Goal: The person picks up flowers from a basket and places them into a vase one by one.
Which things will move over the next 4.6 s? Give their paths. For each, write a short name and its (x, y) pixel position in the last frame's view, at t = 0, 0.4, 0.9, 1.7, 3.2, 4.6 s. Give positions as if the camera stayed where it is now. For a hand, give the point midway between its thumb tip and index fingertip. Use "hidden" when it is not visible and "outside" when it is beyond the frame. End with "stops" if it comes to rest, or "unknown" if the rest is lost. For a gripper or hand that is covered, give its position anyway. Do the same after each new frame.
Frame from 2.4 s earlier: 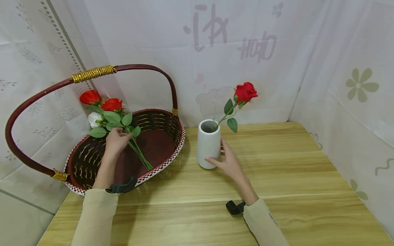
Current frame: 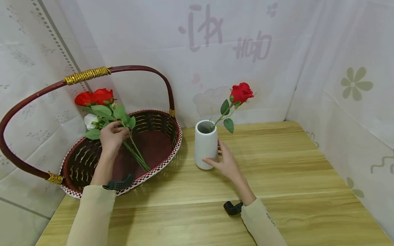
red rose with stem: (118, 119) (112, 114) (109, 111) (116, 110) (133, 116) (144, 111)
left hand: (117, 125) (112, 119) (111, 115) (118, 113) (135, 125) (147, 122)

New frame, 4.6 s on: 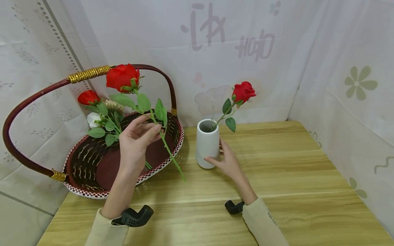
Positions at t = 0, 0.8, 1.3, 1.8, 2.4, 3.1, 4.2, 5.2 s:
red rose with stem: (147, 109) (144, 92) (147, 82) (151, 76) (152, 70) (163, 69) (189, 77) (203, 85)
left hand: (149, 121) (149, 104) (152, 95) (157, 89) (160, 82) (168, 81) (188, 90) (199, 101)

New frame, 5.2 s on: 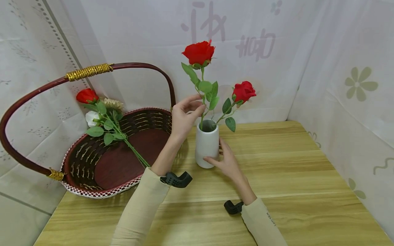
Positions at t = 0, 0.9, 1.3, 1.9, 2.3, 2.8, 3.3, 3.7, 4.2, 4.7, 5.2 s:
red rose with stem: (203, 84) (206, 91) (210, 93) (214, 95) (219, 96) (220, 97) (215, 95) stops
left hand: (199, 101) (202, 106) (203, 110) (206, 111) (207, 112) (208, 112) (205, 113) (203, 113) (199, 113) (192, 116) (184, 119)

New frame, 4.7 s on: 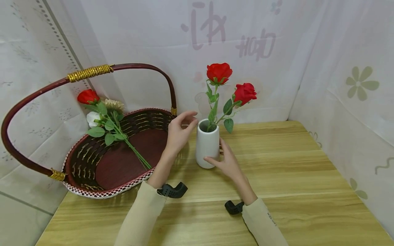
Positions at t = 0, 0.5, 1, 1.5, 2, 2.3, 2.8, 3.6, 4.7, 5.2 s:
left hand: (193, 117) (185, 120) (176, 119) (163, 118) (152, 117) (145, 118) (137, 115) (120, 113) (106, 120) (107, 123)

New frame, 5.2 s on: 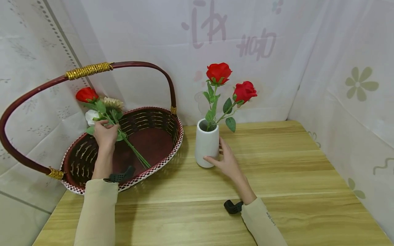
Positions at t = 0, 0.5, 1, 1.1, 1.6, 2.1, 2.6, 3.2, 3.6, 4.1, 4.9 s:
red rose with stem: (106, 116) (107, 117) (107, 116) (107, 115) (108, 111) (107, 106) (108, 103) (113, 101) (119, 103) (125, 109) (134, 116)
left hand: (106, 122) (109, 126) (111, 128) (111, 127) (112, 121) (113, 115) (110, 111) (115, 109) (121, 112) (128, 119) (139, 126)

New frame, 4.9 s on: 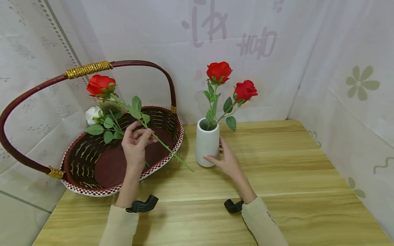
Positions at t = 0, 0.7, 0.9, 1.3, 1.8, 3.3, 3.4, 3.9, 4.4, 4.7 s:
red rose with stem: (134, 115) (134, 117) (136, 116) (140, 115) (140, 115) (120, 104) (118, 102) (110, 84) (109, 70) (115, 66)
left hand: (139, 126) (140, 130) (143, 131) (149, 131) (150, 132) (136, 121) (135, 120) (124, 100) (126, 86) (132, 84)

